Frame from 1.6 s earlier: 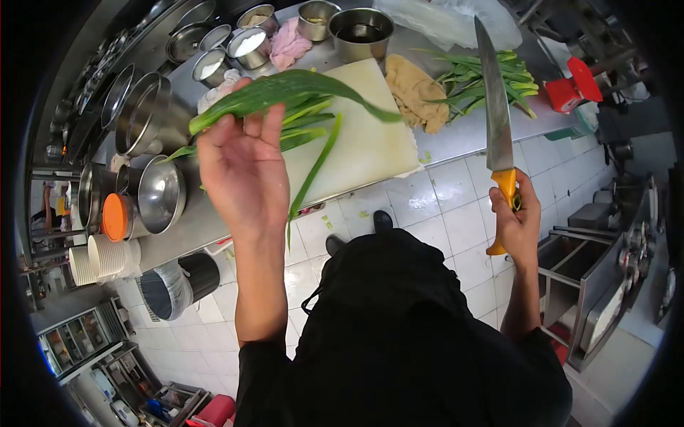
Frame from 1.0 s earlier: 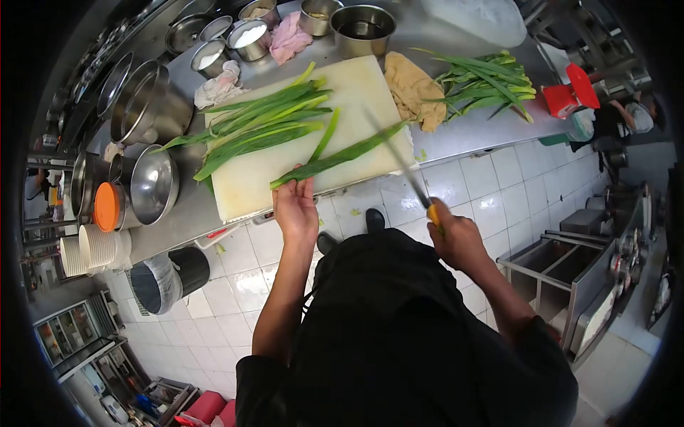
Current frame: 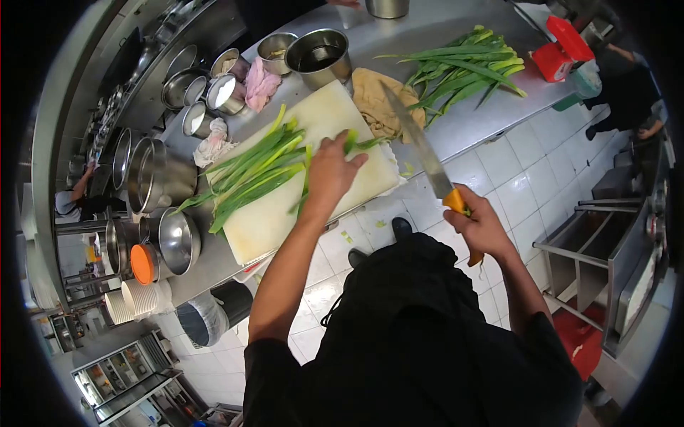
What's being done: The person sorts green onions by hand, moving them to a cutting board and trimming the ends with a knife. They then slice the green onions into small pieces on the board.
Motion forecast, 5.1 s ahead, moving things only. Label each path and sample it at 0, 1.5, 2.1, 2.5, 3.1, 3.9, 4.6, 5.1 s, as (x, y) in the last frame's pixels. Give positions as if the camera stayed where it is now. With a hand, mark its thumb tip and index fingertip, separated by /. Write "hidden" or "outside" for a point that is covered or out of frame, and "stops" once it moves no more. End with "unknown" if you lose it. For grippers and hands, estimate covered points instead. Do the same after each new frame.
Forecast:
orange-handled chef's knife: (436, 171) (313, 151) (313, 151) (313, 151) (313, 151) (313, 151) (313, 151) (347, 139)
thick leafy green onion: (254, 187) (254, 187) (254, 187) (254, 187) (246, 195) (241, 213) stops
long narrow green onion leaf: (306, 181) (306, 181) (302, 177) (347, 154) (464, 59) hidden hidden hidden
green onion leaf with pale tip: hidden hidden hidden hidden hidden hidden (247, 165) (282, 160)
left hand: (357, 153)/(343, 138) (454, 92)/(430, 69) (306, 186)/(298, 182) (342, 176)/(336, 169) (288, 182)/(287, 166) (292, 213)/(281, 204) (262, 207)/(259, 196) (277, 211)/(274, 208)
right hand: (449, 213)/(446, 194) (465, 78)/(463, 84) (405, 104)/(406, 108) (338, 164)/(341, 172) (469, 45)/(471, 49) (263, 168)/(260, 163) (296, 182)/(323, 160) (366, 176)/(374, 168)

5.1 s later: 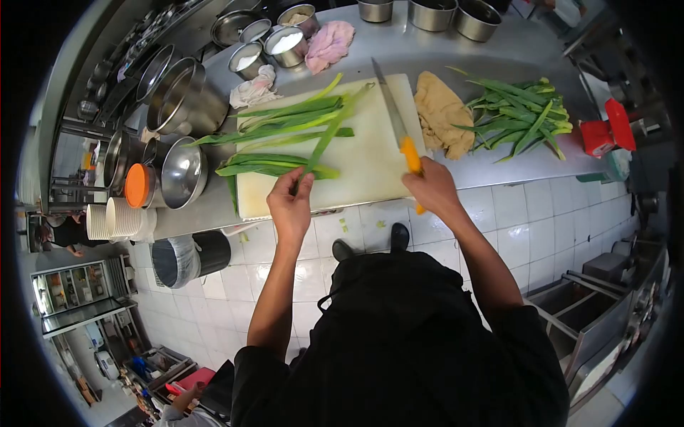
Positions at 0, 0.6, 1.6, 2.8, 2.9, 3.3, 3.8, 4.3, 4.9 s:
orange-handled chef's knife: (401, 133) (443, 192) (364, 142) (364, 142) (364, 142) (364, 142) (388, 145) (415, 197) (360, 129)
green onion leaf with pale tip: (332, 128) (396, 149) (392, 107) hidden hidden hidden hidden hidden hidden
long tapered green onion leaf: (299, 138) (299, 138) (299, 138) (299, 138) (299, 138) (295, 141) (289, 59) (380, 137) (280, 130)
bunch of wilted green onion trimmings: hidden hidden (444, 113) (462, 157) (437, 157) (390, 165) (403, 202) (416, 242) (411, 137)
left hand: (309, 177)/(306, 172) (374, 172)/(374, 162) (384, 152)/(388, 105) (353, 158)/(347, 145) (329, 164)/(324, 151) (326, 144)/(332, 131) (223, 80)/(214, 70) (343, 145)/(331, 139) (274, 120)/(266, 118)
right hand: (410, 175)/(418, 170) (477, 248)/(482, 235) (448, 123)/(450, 118) (450, 155)/(464, 167) (422, 157)/(440, 163) (370, 168)/(381, 160) (378, 176)/(394, 172) (402, 247)/(413, 241) (377, 154)/(396, 161)

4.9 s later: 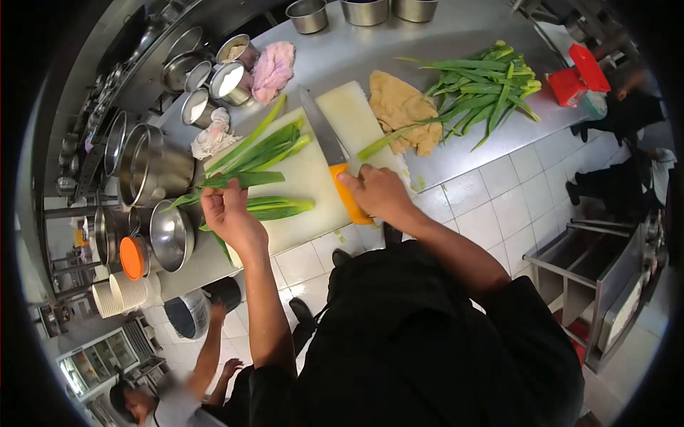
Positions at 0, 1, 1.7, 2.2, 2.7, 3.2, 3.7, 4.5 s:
orange-handled chef's knife: (335, 158) (335, 158) (335, 158) (335, 158) (319, 152) (362, 165) (353, 258) (362, 262)
thick leafy green onion: (269, 208) (269, 208) (240, 216) (246, 209) (118, 216) (234, 236) (253, 244) (229, 243)
long tapered green onion leaf: (244, 180) (444, 67) hidden hidden hidden hidden hidden hidden
bunch of wilted green onion trimmings: (374, 149) (489, 178) (364, 183) (335, 189) (322, 177) (381, 211) (395, 281) (400, 288)
left hand: (231, 180)/(223, 180) (456, 83)/(443, 73) (275, 229)/(274, 205) (275, 216)/(277, 200) (75, 221)/(73, 209) (186, 270)/(183, 262) (217, 282)/(212, 277) (195, 288)/(191, 280)
right hand: (344, 179)/(366, 177) (492, 152)/(493, 161) (353, 189)/(360, 189) (322, 199)/(339, 191) (296, 200)/(332, 181) (366, 220)/(368, 204) (395, 304)/(401, 294) (393, 312)/(412, 304)

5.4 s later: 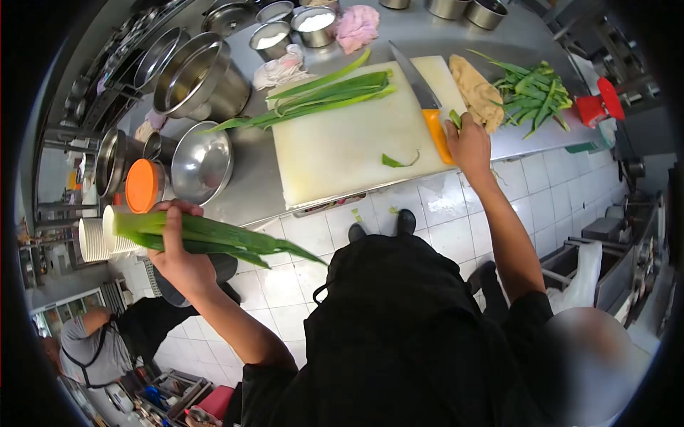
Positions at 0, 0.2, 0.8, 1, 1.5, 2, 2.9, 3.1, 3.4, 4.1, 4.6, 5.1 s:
orange-handled chef's knife: (427, 105) (427, 105) (427, 105) (427, 105) (427, 105) (427, 105) (427, 105) (427, 105) (427, 105) (445, 118) (474, 135) (472, 157)
thick leafy green onion: (214, 236) (213, 224) (313, 99) (315, 102) (301, 105) (176, 312) (235, 378) (211, 368) (198, 336) (317, 98) (325, 59) (292, 224)
bunch of wilted green onion trimmings: (457, 122) (392, 159) (458, 160) (481, 157) (391, 64) (210, 230) (162, 296) hidden hidden hidden hidden hidden
green onion with long curved leaf: (333, 91) (333, 91) (333, 91) (333, 91) (333, 91) (333, 91) (333, 91) (333, 91) (333, 91) (325, 87) (330, 48) (311, 154)
left hand: (174, 208)/(170, 198) (222, 179)/(214, 168) (371, 82)/(365, 76) (367, 85)/(364, 84) (344, 72)/(326, 67) (157, 286)/(154, 277) (217, 369)/(218, 368) (192, 356)/(192, 353) (192, 309)/(187, 302) (379, 65)/(373, 59) (389, 24)/(380, 17) (255, 187)/(251, 187)
right hand: (440, 126)/(456, 128) (386, 168)/(397, 155) (450, 153)/(445, 149) (473, 151)/(470, 150) (368, 89)/(362, 65) (211, 251)/(217, 235) (212, 308)/(216, 313) (266, 292)/(266, 291) (333, 165)/(330, 156) (454, 132)/(456, 112) (488, 159)/(479, 142) (479, 190)/(483, 173)

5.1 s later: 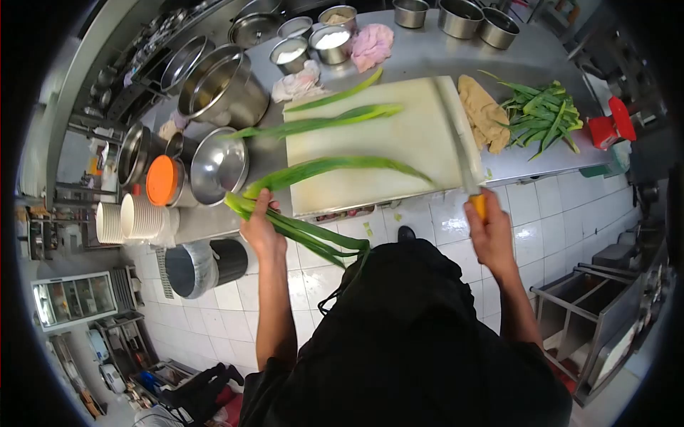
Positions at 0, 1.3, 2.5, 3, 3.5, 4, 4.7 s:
orange-handled chef's knife: (467, 176) (452, 131) (454, 139) stops
thick leafy green onion: (294, 227) (260, 222) (322, 131) (314, 110) (329, 124) (335, 134) (345, 133)
green onion with long curved leaf: (321, 165) (268, 200) (328, 123) (336, 120) (344, 117) (339, 124) (334, 130)
cut green onion leaf tip: hidden (378, 153) (496, 146) (513, 158) (506, 151) (479, 132) (484, 140)
left hand: (264, 191)/(260, 191) (237, 193)/(232, 185) (381, 120)/(384, 104) (373, 79)/(363, 68) (402, 131)/(393, 86) (406, 115)/(393, 81) (369, 110)/(373, 99)
right hand: (468, 207)/(474, 191) (456, 165)/(461, 143) (500, 154)/(501, 148) (516, 166)/(518, 160) (510, 160)/(510, 153) (480, 143)/(476, 135) (483, 142)/(482, 136)

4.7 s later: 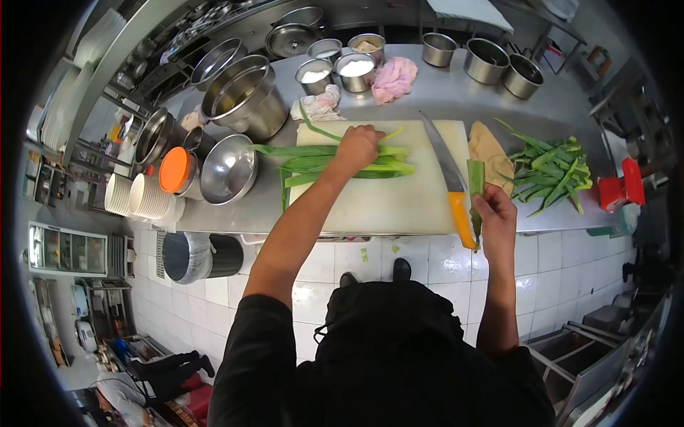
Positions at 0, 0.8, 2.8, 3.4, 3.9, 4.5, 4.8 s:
cut green onion leaf tip: (477, 194) (218, 273) hidden hidden hidden hidden hidden
left hand: (375, 145)/(381, 136) (215, 276)/(215, 269) (410, 199)/(405, 183) (411, 188)/(394, 195) (410, 189)/(404, 205) (420, 189)/(411, 206) (418, 189)/(409, 206)
right hand: (475, 196)/(475, 190) (220, 264)/(218, 249) (508, 294)/(504, 289) (520, 231)/(512, 226) unknown

